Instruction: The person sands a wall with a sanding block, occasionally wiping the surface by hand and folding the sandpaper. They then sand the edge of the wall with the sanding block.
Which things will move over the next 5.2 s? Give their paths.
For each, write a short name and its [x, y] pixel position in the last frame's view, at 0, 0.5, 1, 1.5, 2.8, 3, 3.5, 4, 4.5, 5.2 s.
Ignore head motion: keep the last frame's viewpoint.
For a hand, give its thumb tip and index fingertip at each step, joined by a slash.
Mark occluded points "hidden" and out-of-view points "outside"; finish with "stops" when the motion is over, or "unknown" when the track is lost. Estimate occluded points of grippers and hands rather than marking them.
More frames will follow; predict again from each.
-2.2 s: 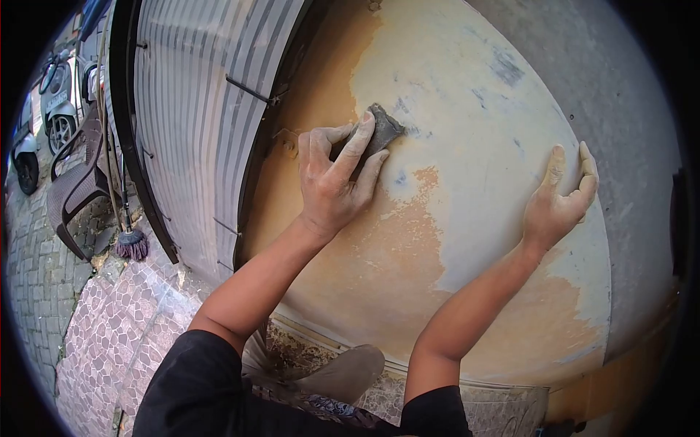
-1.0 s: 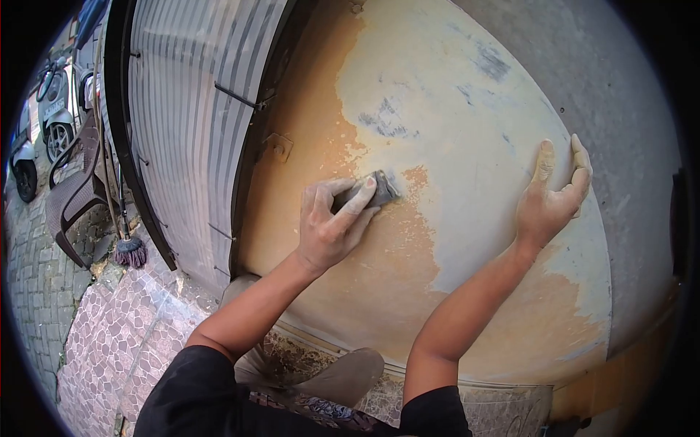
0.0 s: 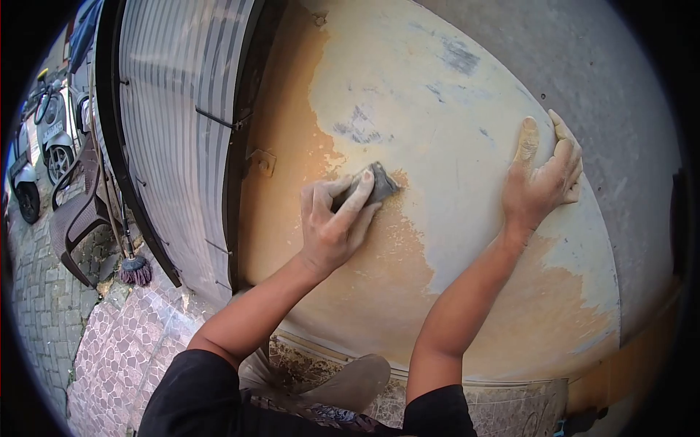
sanding block wrapped in dark sandpaper: [370, 187] [361, 201] [329, 207] [317, 226] [301, 182] [291, 200] [288, 187] [321, 182] [352, 138] [335, 238]
left hand: [370, 205]/[371, 174] [356, 212]/[351, 183] [334, 216]/[325, 192] [324, 228]/[313, 207] [309, 194]/[292, 170] [299, 212]/[283, 188] [298, 200]/[278, 175] [329, 200]/[316, 173] [354, 161]/[347, 124] [333, 250]/[330, 236]

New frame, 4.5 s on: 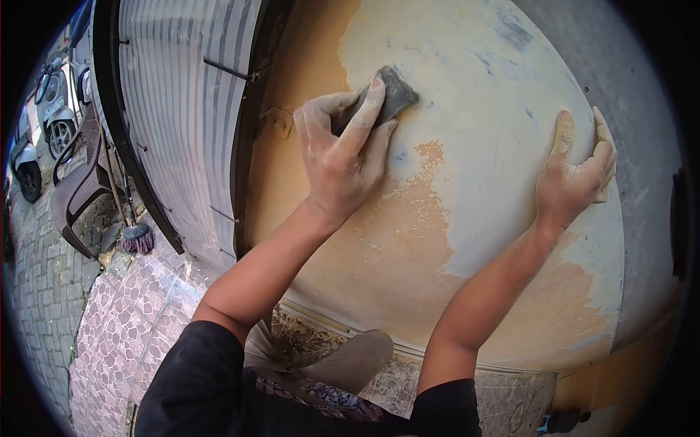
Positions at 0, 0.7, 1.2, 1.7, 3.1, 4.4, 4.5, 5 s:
sanding block wrapped in dark sandpaper: [384, 101] [351, 208] [324, 213] [290, 213] [300, 181] [308, 158] [318, 141] [331, 144]
left hand: [383, 126]/[380, 84] [348, 221]/[347, 206] [328, 224]/[319, 205] [300, 219]/[281, 205] [314, 186]/[290, 171] [321, 170]/[301, 149] [331, 158]/[311, 135] [339, 166]/[320, 140]

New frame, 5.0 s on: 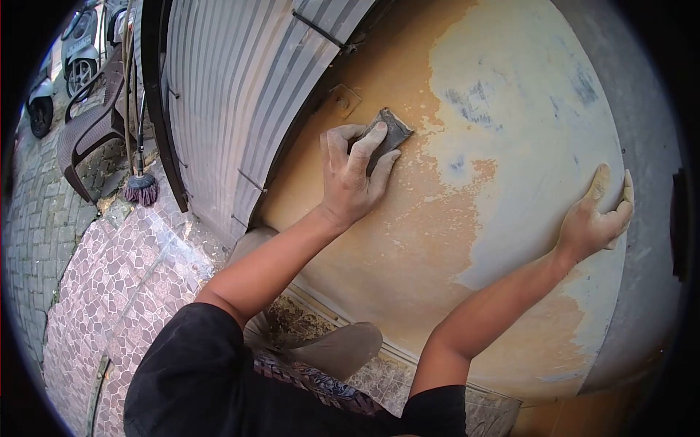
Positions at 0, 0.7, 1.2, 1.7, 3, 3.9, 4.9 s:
sanding block wrapped in dark sandpaper: [386, 134] [353, 210] [384, 212] [387, 232] [418, 210] [417, 144] [423, 217]
left hand: [386, 158]/[380, 128] [363, 217]/[364, 205] [386, 221]/[394, 208] [383, 240]/[404, 237] [404, 218]/[426, 214] [415, 166]/[421, 142] [413, 228]/[433, 220]

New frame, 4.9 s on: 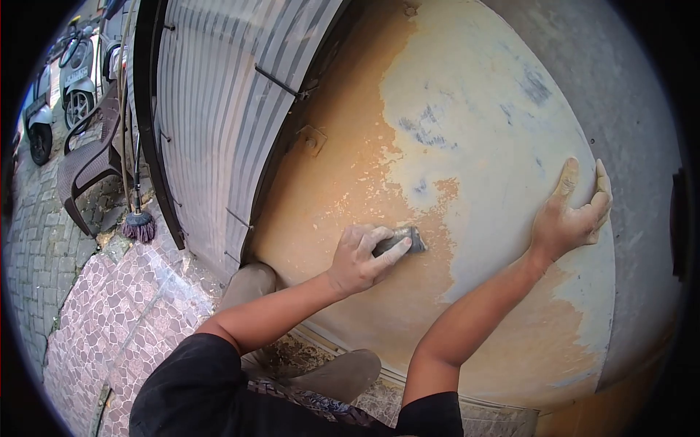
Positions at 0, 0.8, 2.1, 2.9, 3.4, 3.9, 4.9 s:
sanding block wrapped in dark sandpaper: [400, 241] [431, 203] [406, 199] [393, 159] [422, 232] [422, 213] [293, 306]
left hand: [393, 253]/[408, 243] [421, 221]/[440, 203] [398, 216]/[412, 199] [395, 177]/[395, 151] [406, 241]/[429, 233] [408, 225]/[430, 210] [290, 293]/[305, 280]
right hand: [569, 158]/[596, 164] [568, 161]/[595, 162] [568, 163]/[595, 164] [568, 162]/[595, 164] [568, 162]/[595, 163] [566, 159]/[595, 161] [327, 287]/[344, 268]

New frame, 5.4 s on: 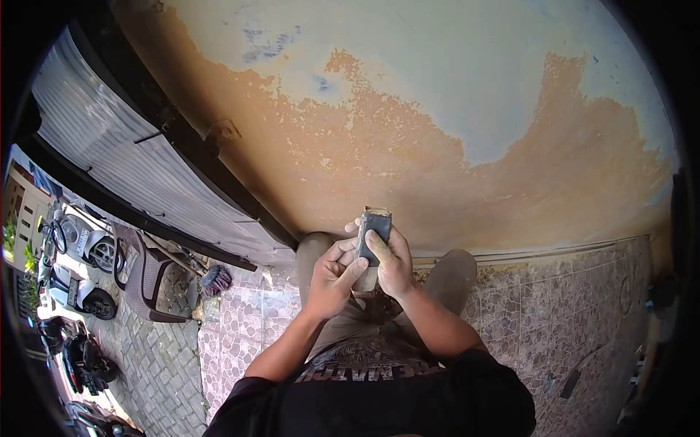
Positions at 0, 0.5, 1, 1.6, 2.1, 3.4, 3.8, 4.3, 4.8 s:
sanding block wrapped in dark sandpaper: [373, 245] [399, 248] [429, 289] [460, 213] [381, 63] [434, 128] [389, 67] [355, 38] [380, 70]
left hand: [361, 261]/[364, 240] [289, 186]/[285, 166] unknown
right hand: [368, 233]/[356, 223] [417, 219]/[390, 217] [445, 267]/[426, 250] [467, 188]/[488, 151] [372, 70]/[359, 25] [421, 122]/[427, 92] [378, 71]/[377, 27] [360, 50]/[337, 7] [380, 80]/[370, 35]

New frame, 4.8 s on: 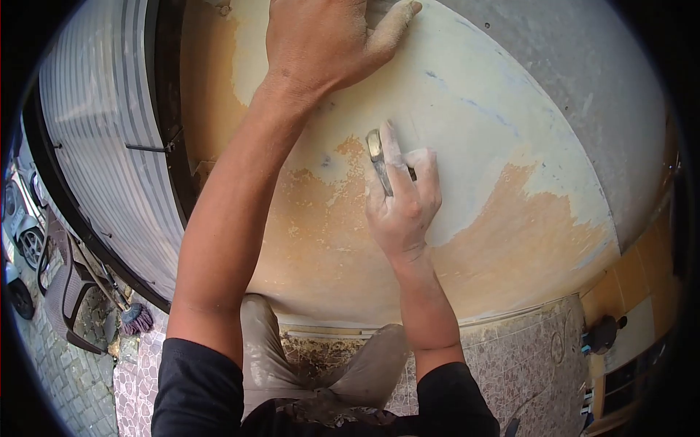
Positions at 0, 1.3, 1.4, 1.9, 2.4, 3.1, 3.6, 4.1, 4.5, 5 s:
sanding block wrapped in dark sandpaper: [381, 163] [390, 307] [390, 308] [387, 321] [396, 236] [372, 223] [376, 226] [374, 224] [372, 229] [369, 205]
left hand: [403, 1]/outside [395, 151]/[388, 81] [392, 187]/[391, 122] [380, 194]/[402, 146] [386, 12]/outside [386, 9]/outside [388, 8]/outside [392, 12]/outside [391, 13]/outside [389, 19]/outside
right hand: [375, 170]/[386, 132] [406, 287]/[405, 272] [406, 288]/[404, 273] [401, 300]/[399, 287] [383, 232]/[408, 203] [368, 202]/[393, 181] [370, 209]/[396, 191] [369, 203]/[397, 183] [365, 214]/[391, 194] [362, 195]/[388, 171]

